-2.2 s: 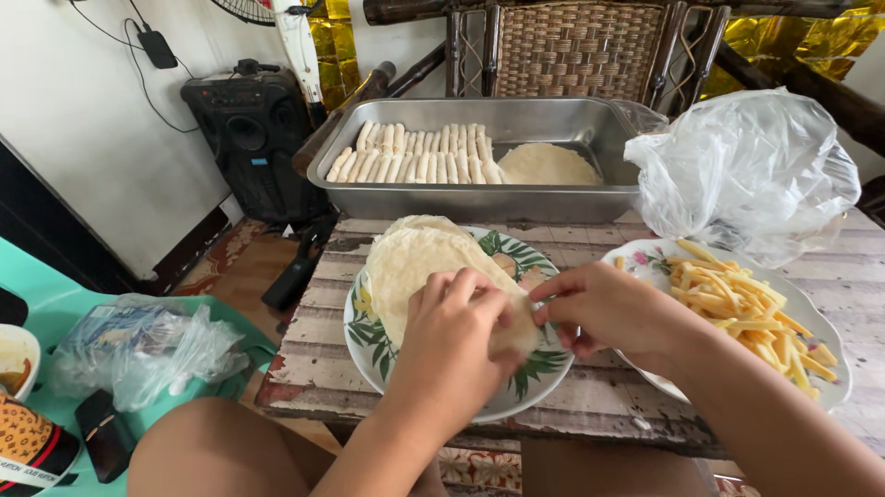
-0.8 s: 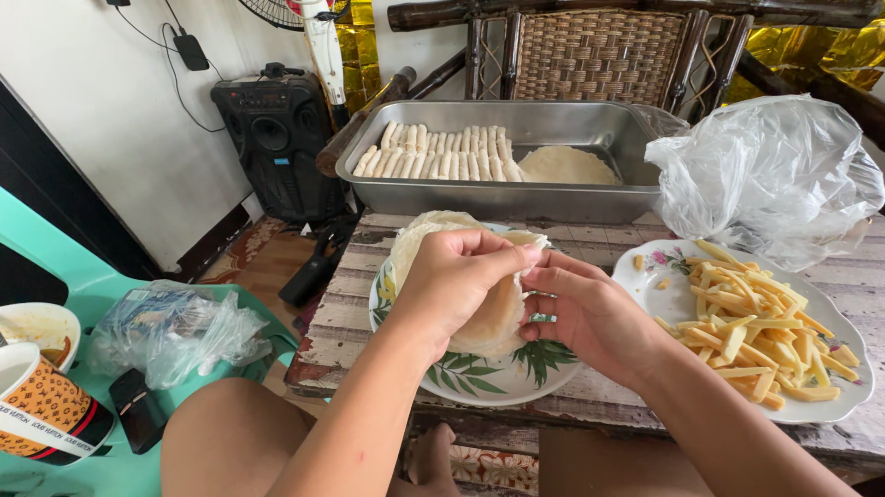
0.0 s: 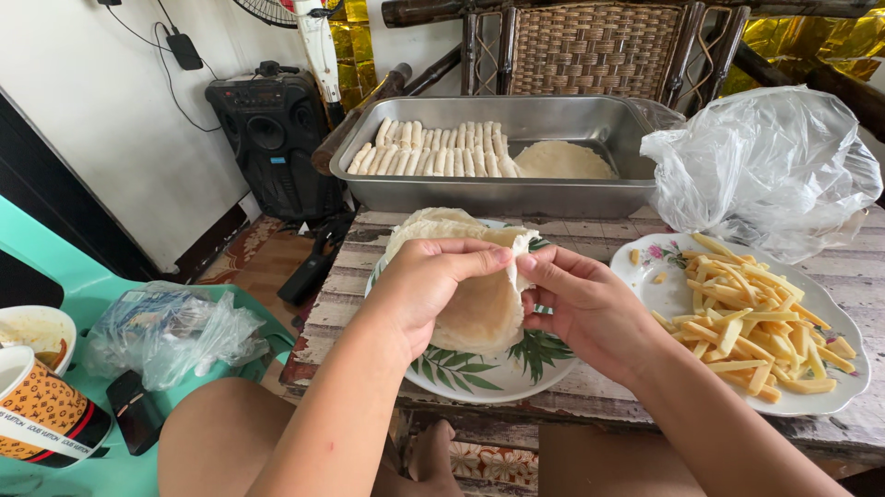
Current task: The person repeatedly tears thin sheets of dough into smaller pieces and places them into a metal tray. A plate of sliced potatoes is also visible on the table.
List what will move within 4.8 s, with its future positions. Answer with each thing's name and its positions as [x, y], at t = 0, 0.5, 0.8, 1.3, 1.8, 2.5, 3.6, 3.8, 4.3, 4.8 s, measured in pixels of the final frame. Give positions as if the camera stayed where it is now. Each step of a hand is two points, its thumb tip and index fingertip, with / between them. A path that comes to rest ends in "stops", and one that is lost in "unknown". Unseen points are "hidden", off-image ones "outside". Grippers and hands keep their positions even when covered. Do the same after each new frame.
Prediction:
thin stack of dough wrappers: [481, 290] [482, 290] [485, 288] [490, 287] [487, 293] [484, 289] [484, 286] [482, 284] [447, 248] [303, 184]
thin round dough wrapper: hidden hidden hidden hidden hidden hidden hidden hidden [477, 262] [386, 192]
left hand: [502, 256]/[507, 260] [511, 256]/[506, 262] [490, 257]/[481, 255] [513, 273]/[497, 276] [501, 268]/[495, 276] [488, 263]/[493, 277] [484, 273]/[477, 279] [471, 276]/[459, 274] [455, 227]/[451, 226] [282, 163]/[283, 142]
right hand: [532, 257]/[525, 272] [525, 271]/[522, 279] [536, 265]/[536, 277] [536, 264]/[517, 273] [529, 271]/[511, 276] [536, 267]/[519, 275] [502, 272]/[507, 280] [515, 272]/[522, 281] [489, 223]/[474, 226] [432, 189]/[420, 184]

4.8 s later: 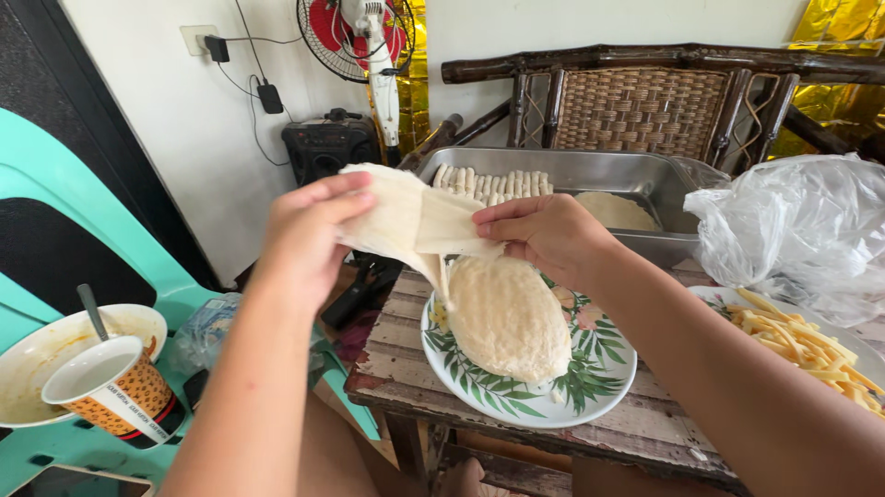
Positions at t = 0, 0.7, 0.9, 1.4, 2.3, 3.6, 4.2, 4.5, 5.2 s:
thin stack of dough wrappers: [384, 217] [228, 166] [393, 215] [459, 286] [459, 286] [504, 322] [485, 307] [482, 310] [495, 309]
thin round dough wrapper: [456, 229] [492, 279] [558, 266] [601, 204] [613, 151] [601, 218] stops
left hand: [367, 198]/[368, 181] [212, 119]/[210, 96] [435, 193]/[442, 175] [638, 259]/[572, 181] [589, 161]/[589, 160] [514, 298]/[517, 304] [499, 300]/[506, 306] [500, 305]/[513, 315] [490, 299]/[500, 300]
right hand: [488, 229]/[477, 223] [552, 236]/[536, 236] [597, 192]/[582, 192] [606, 177]/[599, 174] [641, 158]/[647, 170] [548, 311]/[539, 323] [530, 300]/[522, 320] [523, 296]/[527, 319] [536, 311]/[548, 309]

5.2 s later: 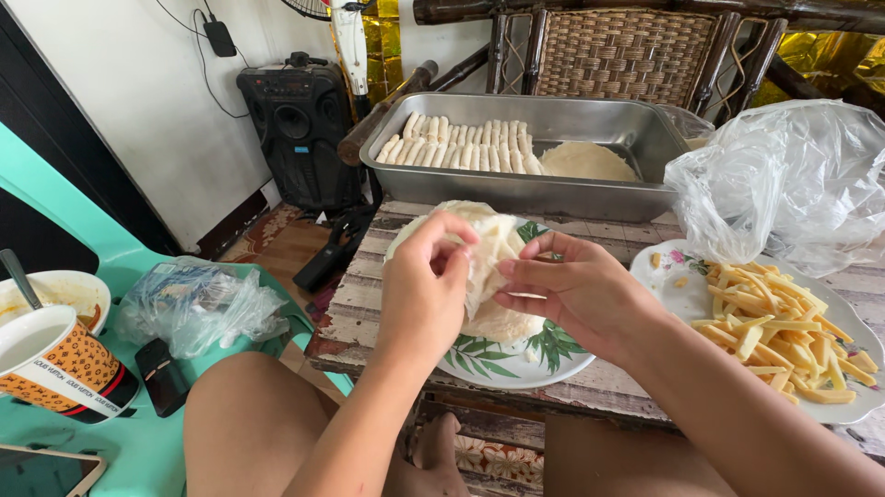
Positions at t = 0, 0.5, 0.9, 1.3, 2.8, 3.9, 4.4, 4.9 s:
thin stack of dough wrappers: [473, 260] [469, 252] [466, 247] [459, 246] [469, 251] [463, 247] stops
left hand: [467, 250]/[478, 252] [467, 256]/[472, 255] [471, 255]/[469, 254] [468, 262]/[465, 258] [464, 250]/[456, 244] [466, 251]/[471, 230] [468, 262]/[476, 234] [455, 257]/[473, 247]
right hand: [516, 262]/[529, 260] [520, 266]/[522, 262] [516, 258]/[507, 256] [500, 250]/[490, 257] [500, 255]/[497, 251] [488, 254]/[486, 256] [497, 262]/[494, 261] [507, 280]/[507, 272]

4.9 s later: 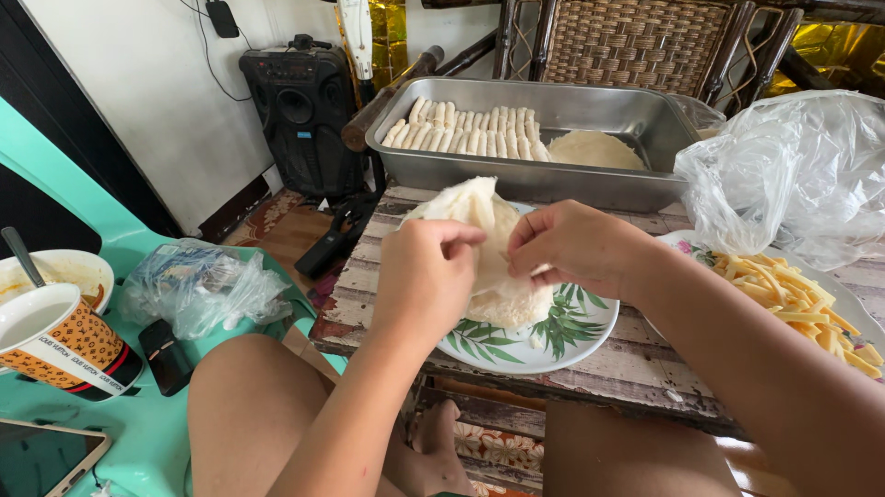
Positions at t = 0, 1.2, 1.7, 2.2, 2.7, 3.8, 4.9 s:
thin stack of dough wrappers: [467, 228] [470, 220] [457, 214] [455, 198] [415, 178] [481, 258] [481, 258]
thin round dough wrapper: hidden hidden [497, 234] [501, 225] [474, 228] [622, 168] [634, 92]
left hand: [462, 242]/[481, 232] [490, 225]/[494, 192] [465, 202]/[465, 165] [460, 180]/[460, 146] [401, 154]/[415, 121] [556, 146]/[544, 157] [593, 89]/[590, 87]
right hand: [513, 267]/[513, 259] [492, 177]/[500, 209] [509, 164]/[501, 197] [495, 155]/[482, 189] [468, 153]/[448, 192] [613, 93]/[607, 106] [636, 57]/[629, 52]

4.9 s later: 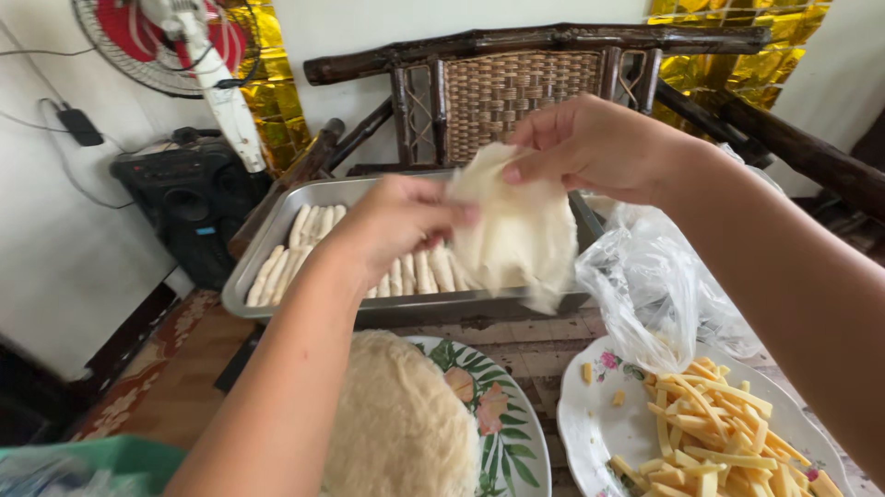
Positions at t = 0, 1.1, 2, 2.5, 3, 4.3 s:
thin stack of dough wrappers: [387, 414] [387, 414] [381, 398] [371, 402] [378, 400] [378, 411]
thin round dough wrapper: [514, 228] [487, 246] [492, 292] stops
left hand: [473, 213]/[471, 204] [450, 245]/[457, 229] [390, 458]/[389, 488] outside/[417, 488] [389, 491]/[396, 477] [374, 490]/outside
right hand: [510, 176]/[503, 166] [508, 247]/[492, 228] [472, 437]/[469, 437] [432, 461]/[430, 450] [429, 462]/[433, 455] outside/[413, 486]

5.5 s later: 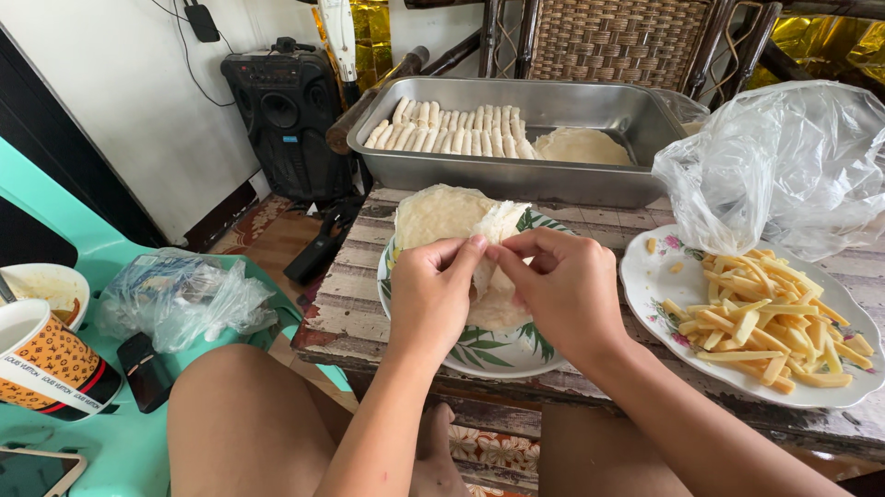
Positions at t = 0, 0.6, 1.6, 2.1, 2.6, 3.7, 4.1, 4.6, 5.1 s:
thin stack of dough wrappers: [467, 232] [464, 233] [468, 222] [454, 231] [453, 220] [301, 124] [454, 243] stops
thin round dough wrapper: hidden hidden hidden [486, 241] [494, 234] [540, 218] [568, 147] [570, 131] [587, 134]
left hand: [481, 238]/[486, 256] [481, 238]/[483, 265] [458, 198]/[454, 215] [428, 198]/[421, 222] [445, 206]/[446, 202] [333, 85]/[331, 65] [597, 166]/[525, 137] [540, 73]/[543, 73] [551, 154]/[560, 155]
right hand: [496, 253]/[501, 257] [495, 253]/[500, 259] [506, 217]/[496, 221] [505, 243]/[494, 224] [503, 224]/[501, 206] [598, 168]/[581, 171] [623, 97]/[590, 102] [615, 72]/[622, 73] [637, 143]/[625, 144]

